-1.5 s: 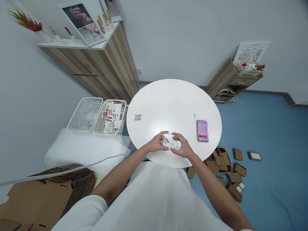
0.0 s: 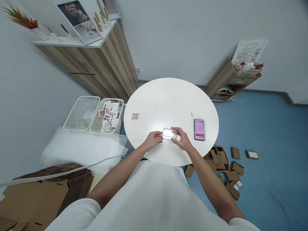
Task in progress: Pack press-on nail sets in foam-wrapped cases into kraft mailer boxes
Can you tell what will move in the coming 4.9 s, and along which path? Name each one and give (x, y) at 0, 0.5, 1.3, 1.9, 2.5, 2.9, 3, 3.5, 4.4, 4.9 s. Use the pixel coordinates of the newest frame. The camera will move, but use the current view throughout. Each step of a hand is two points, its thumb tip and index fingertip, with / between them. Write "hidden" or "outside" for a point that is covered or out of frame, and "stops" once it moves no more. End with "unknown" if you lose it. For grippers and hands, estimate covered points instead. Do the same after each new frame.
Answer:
left hand: (164, 138)/(164, 134) (164, 141)/(164, 137) (164, 140)/(164, 135) (164, 142)/(165, 136) (163, 146)/(163, 138) (159, 147)/(158, 140) (151, 144)/(151, 139) (128, 126)/(128, 119) (132, 122)/(134, 114) (133, 124)/(135, 115)
right hand: (172, 138)/(172, 130) (178, 125)/(173, 128) (175, 141)/(174, 134) (175, 143)/(174, 136) (175, 146)/(175, 137) (177, 145)/(180, 138) (178, 145)/(181, 138) (146, 134)/(146, 127) (140, 122)/(140, 115) (139, 125)/(141, 115)

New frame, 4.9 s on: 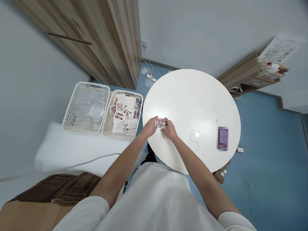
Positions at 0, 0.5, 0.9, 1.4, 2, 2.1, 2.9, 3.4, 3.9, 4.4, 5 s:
clear plastic hinged case: (194, 141) (194, 141) (194, 141) (194, 141) (194, 141) (194, 141) (199, 147) (206, 149) (212, 150) (211, 151) (209, 151)
pink press-on nail set: (161, 123) (184, 154) (195, 151) (194, 148) (195, 147) (195, 147) (199, 152) (206, 154) (213, 156) (212, 153) (210, 154)
left hand: (157, 128)/(159, 118) (178, 156)/(184, 145) (190, 156)/(193, 145) (190, 153)/(192, 143) (189, 153)/(185, 142) (187, 152)/(183, 143) (197, 152)/(193, 148) (204, 154)/(200, 149) (208, 155)/(204, 150) (207, 152)/(203, 147) (208, 156)/(201, 147)
right hand: (164, 130)/(166, 118) (186, 159)/(189, 148) (197, 157)/(199, 147) (196, 153)/(197, 144) (202, 153)/(202, 143) (203, 152)/(202, 142) (206, 152)/(203, 143) (215, 144)/(210, 140) (225, 147)/(219, 141) (222, 153)/(216, 146) (220, 156)/(214, 148)

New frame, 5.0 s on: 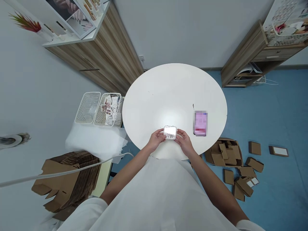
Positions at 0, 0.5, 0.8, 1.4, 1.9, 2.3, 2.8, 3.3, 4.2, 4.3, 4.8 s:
clear plastic hinged case: (170, 133) (170, 133) (170, 134) (169, 137) (167, 139) (160, 139) (139, 131) (132, 117) (132, 114) stops
pink press-on nail set: (170, 135) (170, 133) (170, 134) (169, 137) (167, 139) (160, 139) (139, 131) (132, 117) (132, 114) stops
left hand: (166, 137)/(164, 130) (166, 138)/(165, 130) (166, 139)/(164, 131) (166, 148)/(162, 128) (166, 148)/(164, 131) (157, 148)/(155, 131) (137, 137)/(136, 123) (129, 123)/(128, 112) (127, 129)/(123, 120) (125, 134)/(123, 125) (112, 156)/(106, 156)
right hand: (177, 136)/(178, 130) (176, 136)/(177, 133) (175, 138)/(177, 135) (174, 140)/(176, 135) (170, 147)/(172, 132) (164, 146)/(162, 133) (140, 135)/(142, 124) (133, 122)/(134, 112) (133, 128)/(136, 117) (132, 129)/(133, 119) (120, 146)/(119, 142)

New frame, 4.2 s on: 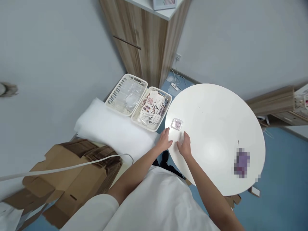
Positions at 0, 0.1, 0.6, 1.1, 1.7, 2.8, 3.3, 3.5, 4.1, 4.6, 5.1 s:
white foam sheet: hidden hidden (125, 133) (125, 133) (126, 135) (125, 134) (135, 144) (144, 148) (188, 147) (198, 146) (195, 144)
left hand: (172, 141)/(170, 129) (169, 146)/(168, 135) (143, 165)/(134, 160) (130, 158)/(127, 157) (127, 160)/(127, 161) unknown
right hand: (178, 142)/(184, 132) (178, 144)/(183, 134) (159, 158)/(155, 151) (151, 160)/(149, 152) (145, 150)/(151, 140) (144, 140)/(145, 131) (132, 158)/(127, 150) (154, 172)/(142, 165) (228, 186)/(217, 173) (224, 178)/(220, 170) (215, 177)/(213, 170)

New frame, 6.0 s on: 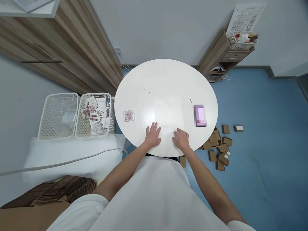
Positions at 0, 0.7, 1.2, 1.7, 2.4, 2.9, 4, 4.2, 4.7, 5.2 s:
clear plastic hinged case: (129, 116) (129, 116) (129, 116) (129, 116) (128, 115) (137, 117) (175, 130) (172, 136) stops
pink press-on nail set: (129, 116) (129, 116) (129, 116) (129, 116) (128, 115) (138, 117) (166, 131) (171, 134) stops
left hand: (160, 138)/(161, 129) (162, 140)/(162, 130) (162, 139)/(163, 130) (145, 130)/(139, 123) (116, 115)/(124, 116) (126, 116)/(134, 116) (164, 126)/(164, 127) (166, 138)/(163, 132) (163, 144)/(165, 145) (165, 140)/(166, 142)
right hand: (175, 138)/(174, 134) (179, 134)/(175, 130) (178, 133)/(175, 129) (168, 128)/(166, 123) (135, 121)/(136, 113) (148, 121)/(144, 115) (177, 133)/(174, 125) (179, 138)/(176, 131) (177, 143)/(175, 143) (178, 145)/(176, 140)

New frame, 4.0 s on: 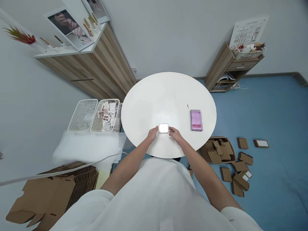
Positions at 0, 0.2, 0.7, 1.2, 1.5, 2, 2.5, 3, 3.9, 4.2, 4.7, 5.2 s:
clear plastic hinged case: (164, 128) (159, 133) (159, 133) (159, 133) (159, 133) (162, 136) (162, 138) (163, 142) (162, 139) (162, 139) (161, 148) (161, 136)
white foam sheet: (165, 122) (165, 122) (167, 123) (166, 123) (165, 124) (167, 124) (167, 124) (168, 127) (168, 126) (166, 126) (165, 133) (166, 131)
left hand: (158, 127)/(159, 129) (159, 138)/(158, 133) (157, 145)/(159, 145) (158, 139)/(159, 142) (151, 126)/(152, 125) (159, 143)/(162, 139) (161, 145)/(163, 139) (163, 145)/(163, 143) (156, 140)/(158, 132) (161, 146)/(164, 135) (159, 153)/(162, 145) (158, 135)/(158, 132)
right hand: (171, 135)/(169, 128) (172, 139)/(170, 133) (171, 145)/(169, 145) (171, 147)/(169, 141) (173, 137)/(171, 135) (176, 136)/(173, 129) (168, 147)/(167, 140) (170, 146)/(169, 143) (179, 133)/(181, 127) (168, 146)/(166, 135) (168, 153)/(167, 145) (169, 133)/(170, 134)

